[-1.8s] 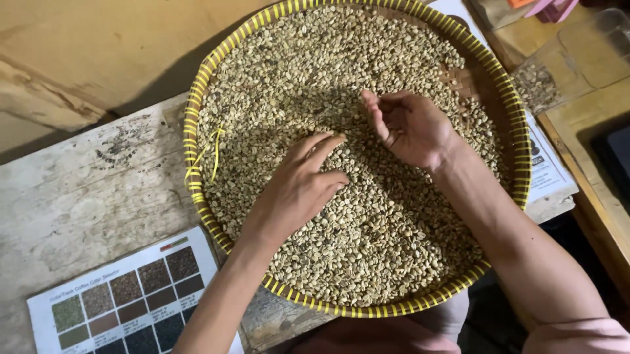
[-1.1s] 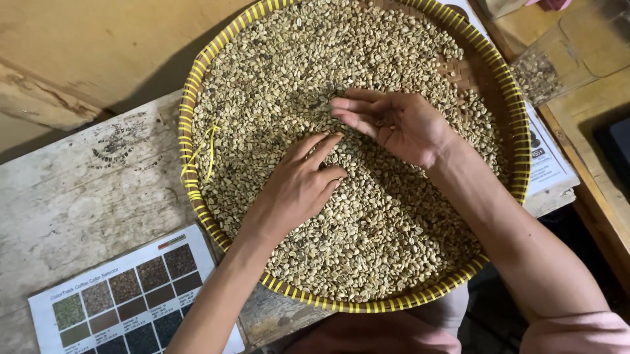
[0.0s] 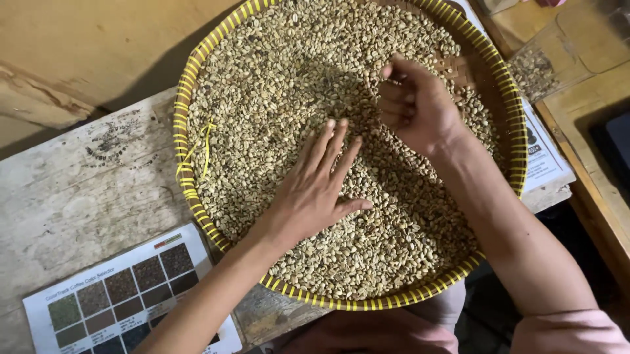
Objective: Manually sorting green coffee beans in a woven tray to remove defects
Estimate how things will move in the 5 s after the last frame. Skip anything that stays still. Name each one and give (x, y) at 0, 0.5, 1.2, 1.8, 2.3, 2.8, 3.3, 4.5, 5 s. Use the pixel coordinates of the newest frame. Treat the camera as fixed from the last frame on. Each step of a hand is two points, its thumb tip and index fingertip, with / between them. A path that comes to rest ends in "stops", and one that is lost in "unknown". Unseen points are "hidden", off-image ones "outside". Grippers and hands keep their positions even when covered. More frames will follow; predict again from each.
handful of dark defective coffee beans: hidden hidden hidden hidden hidden hidden hidden (370, 143) (393, 125)
left hand: (374, 205)/(359, 134) (442, 151)/(434, 104) (301, 133)/(295, 84) (399, 219)/(391, 162) (253, 179)/(258, 157) (265, 165)/(267, 158) (273, 160)/(273, 154) (315, 140)/(316, 120) (327, 194)/(289, 152)
right hand: (398, 57)/(392, 79) (495, 14)/(464, 42) (448, 31)/(419, 61) (448, 32)/(416, 61) (344, 135)/(334, 126) (344, 148)/(333, 143) (364, 120)/(357, 118) (351, 112)/(329, 117) (382, 85)/(352, 84)

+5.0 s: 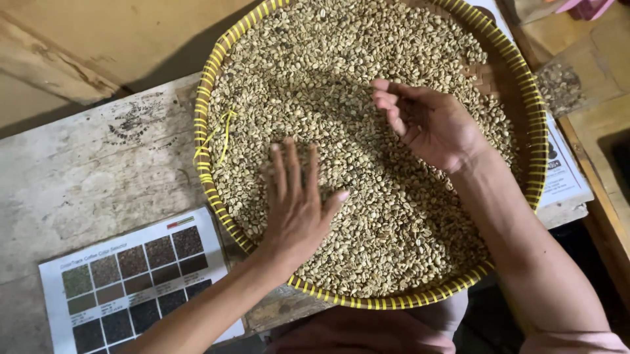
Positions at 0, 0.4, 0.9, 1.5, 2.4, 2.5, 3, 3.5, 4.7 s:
handful of dark defective coffee beans: (417, 128) (436, 108) hidden hidden hidden hidden hidden (444, 114) (475, 106)
left hand: (346, 191)/(311, 146) (405, 147)/(390, 102) (334, 113)/(321, 69) (318, 152)/(317, 126) (327, 177)/(331, 155) (327, 179)/(330, 157) (325, 175)/(331, 155) (342, 185)/(347, 161) (344, 123)/(340, 85)
right hand: (411, 87)/(380, 83) (434, 76)/(413, 56) (445, 66)/(429, 56) (421, 75)/(400, 77) (374, 187)/(363, 173) (374, 189)/(363, 174) (408, 96)/(416, 113) (441, 66)/(429, 59) (475, 48)/(464, 40)

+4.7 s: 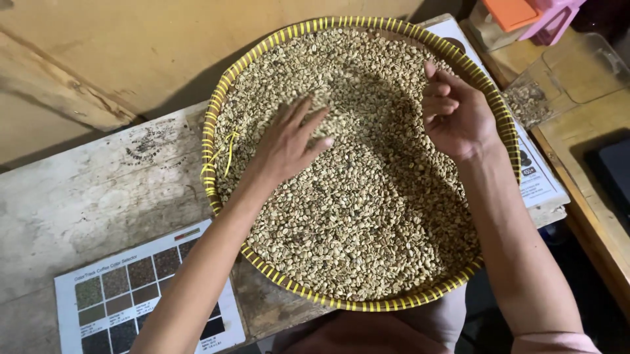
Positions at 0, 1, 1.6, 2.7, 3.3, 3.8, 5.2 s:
handful of dark defective coffee beans: (443, 120) hidden hidden hidden hidden hidden (426, 101)
left hand: (332, 139)/(328, 107) (326, 154)/(313, 115) (276, 140)/(282, 127) (275, 145)/(287, 132) (283, 141)/(285, 131) (304, 139)/(303, 130) (341, 117)/(347, 109)
right hand: (438, 72)/(427, 66) (425, 81)/(412, 81) (379, 120)/(375, 115) (326, 147)/(320, 139) (402, 102)/(399, 95) (439, 107)/(438, 97) (420, 69)/(418, 87)

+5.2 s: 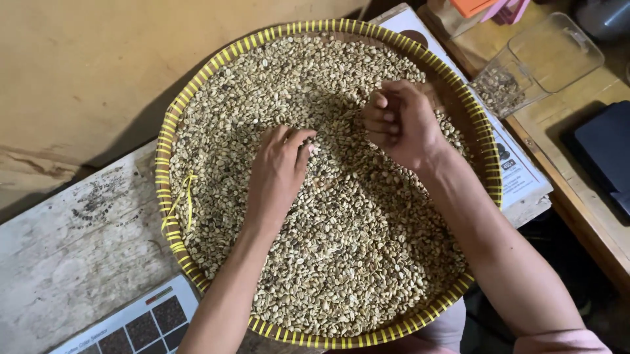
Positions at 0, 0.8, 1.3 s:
left hand: (306, 147)/(311, 137) (323, 140)/(325, 134) (322, 141)/(320, 138)
right hand: (384, 85)/(385, 104) (395, 88)/(373, 80) (380, 94)/(358, 91)

